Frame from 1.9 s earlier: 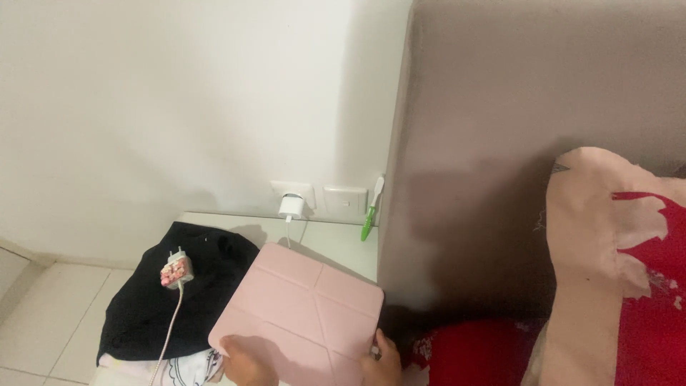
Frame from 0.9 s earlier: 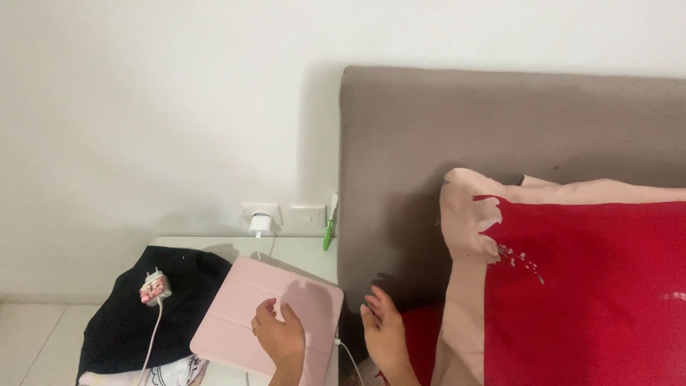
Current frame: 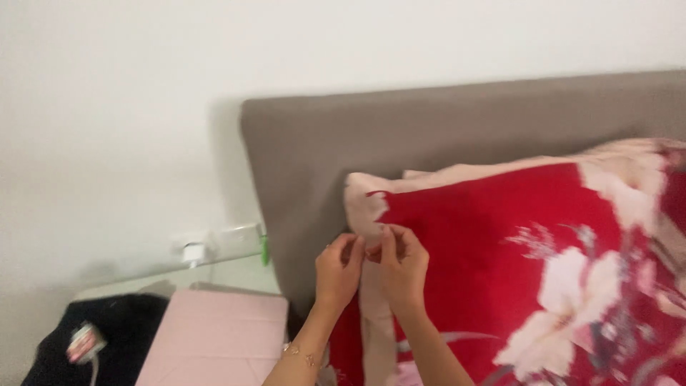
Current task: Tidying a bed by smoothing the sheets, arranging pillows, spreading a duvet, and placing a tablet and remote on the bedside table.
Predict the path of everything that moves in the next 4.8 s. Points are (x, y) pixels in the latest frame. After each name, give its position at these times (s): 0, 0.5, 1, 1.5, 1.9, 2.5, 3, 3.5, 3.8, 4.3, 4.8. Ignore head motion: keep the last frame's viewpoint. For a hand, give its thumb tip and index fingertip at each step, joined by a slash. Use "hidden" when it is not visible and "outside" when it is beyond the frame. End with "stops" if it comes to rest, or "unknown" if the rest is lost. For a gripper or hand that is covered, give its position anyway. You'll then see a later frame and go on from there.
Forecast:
left hand: (363, 237)/(365, 243) (623, 295)/(615, 308) outside outside outside outside outside outside outside outside outside
right hand: (387, 231)/(379, 232) (665, 297)/(646, 288) outside unknown

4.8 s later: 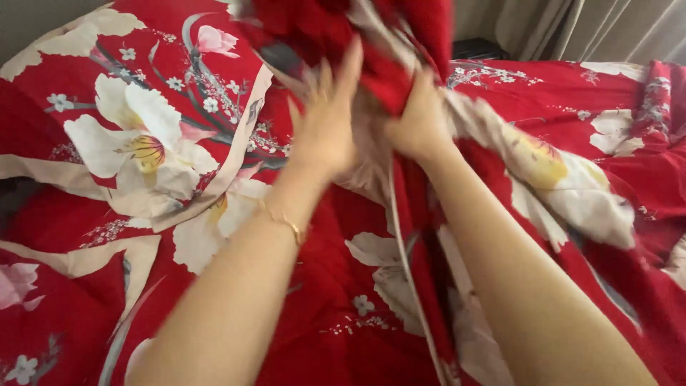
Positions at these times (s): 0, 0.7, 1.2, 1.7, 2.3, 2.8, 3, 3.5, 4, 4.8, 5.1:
red floral duvet with beige underside: (514, 204) (587, 268) (673, 342) outside outside outside outside outside outside outside outside
left hand: (334, 143)/(354, 52) (383, 366)/(349, 316) outside outside/(317, 349) outside outside outside outside outside outside outside
right hand: (378, 131)/(408, 84) outside/(518, 343) unknown

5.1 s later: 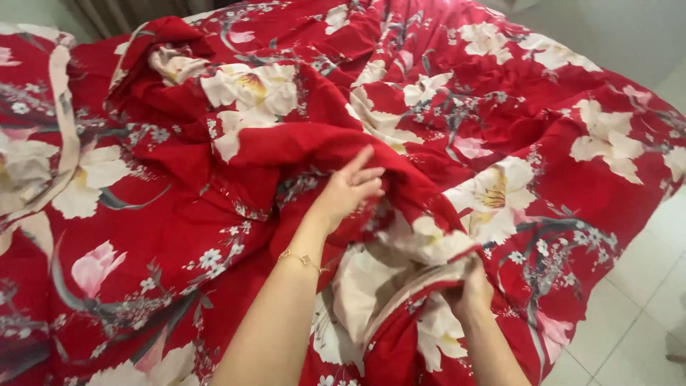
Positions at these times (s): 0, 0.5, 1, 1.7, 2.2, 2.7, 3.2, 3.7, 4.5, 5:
red floral duvet with beige underside: (397, 177) (394, 177) (392, 166) (389, 156) (392, 154) (382, 164) (377, 189) (382, 203) (364, 189) (353, 205)
left hand: (375, 182)/(359, 151) (335, 241)/(320, 239) (349, 213)/(343, 209) (329, 231)/(318, 211) (311, 246)/(319, 227) (227, 312)/(238, 308) (256, 305)/(256, 274) (280, 313)/(289, 279) (255, 358)/(264, 361) (224, 375)/(220, 382)
right hand: (474, 253)/(472, 266) (375, 283)/(382, 230) (383, 220)/(388, 219) (428, 207)/(470, 186) (450, 272)/(479, 282) (421, 334)/(427, 329) (433, 330)/(432, 321) (448, 350)/(434, 359) (428, 361)/(459, 337) outside

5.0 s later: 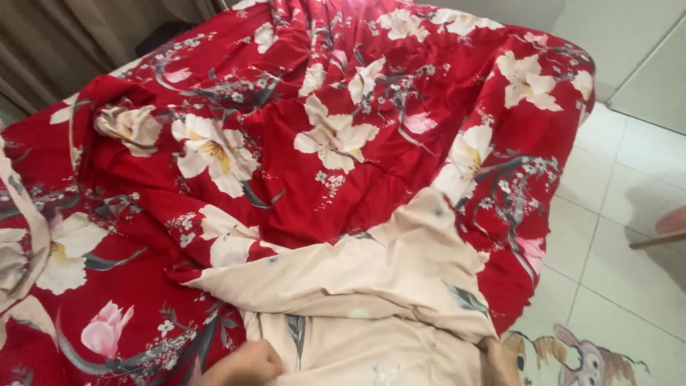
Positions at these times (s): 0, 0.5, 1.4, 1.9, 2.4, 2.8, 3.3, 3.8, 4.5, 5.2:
red floral duvet with beige underside: (338, 193) (336, 201) (335, 222) (334, 216) (341, 207) (338, 208) (339, 211) (341, 207) (336, 217) (331, 219)
left hand: (272, 373)/(270, 379) (285, 342)/(282, 351) (290, 366)/(282, 334) outside/(380, 382) outside outside outside/(418, 373) outside/(399, 359) (320, 356)/(317, 330) (260, 369)/(243, 348)
right hand: (483, 340)/(504, 339) outside/(450, 349) outside/(393, 367) (443, 371)/(432, 381) (455, 374)/(455, 364) outside (509, 380)/(509, 372) (474, 360)/(477, 357) outside (451, 370)/(482, 340)

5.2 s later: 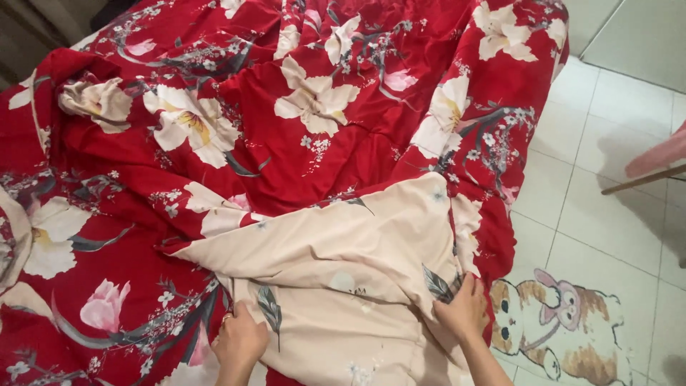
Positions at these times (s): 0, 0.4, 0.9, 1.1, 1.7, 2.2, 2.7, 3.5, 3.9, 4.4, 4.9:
red floral duvet with beige underside: (316, 177) (315, 179) (311, 176) (314, 174) (323, 154) (327, 158) (327, 178) (337, 193) (342, 199) (338, 195) (313, 200)
left hand: (260, 322)/(241, 306) (247, 282)/(231, 260) (226, 267)/(228, 239) (211, 247)/(215, 244) (287, 234)/(262, 210) (188, 315)/(186, 312) (209, 337)/(198, 347) (273, 345)/(255, 327) (267, 346)/(249, 327) outside outside
right hand: (438, 303)/(465, 275) (418, 262)/(442, 255) (383, 225)/(373, 183) (368, 235)/(369, 216) (480, 228)/(495, 235) (457, 297)/(464, 303) (443, 319)/(444, 314) (433, 320)/(448, 289) (431, 323)/(444, 288) (369, 337)/(363, 309) outside

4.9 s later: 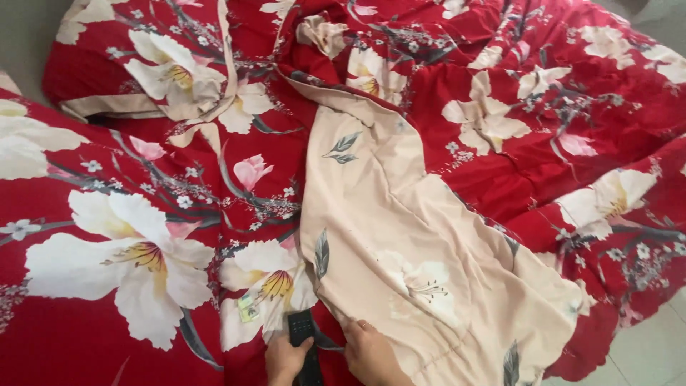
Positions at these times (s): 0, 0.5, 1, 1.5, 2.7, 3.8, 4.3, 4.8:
red floral duvet with beige underside: (466, 177) (447, 149) (447, 149) (447, 149) (447, 149) hidden hidden hidden
black remote control: (305, 348) (303, 293) (316, 240) (309, 230) outside outside outside outside
small green-yellow packet: (249, 309) (249, 309) (247, 302) hidden hidden outside outside outside
left hand: (311, 335)/(296, 341) (298, 275)/(295, 285) (252, 310)/(245, 303) (299, 229)/(303, 228) outside outside outside outside
right hand: (351, 347)/(344, 323) (315, 341)/(324, 299) (328, 289)/(333, 270) (317, 264)/(327, 244) outside outside outside outside

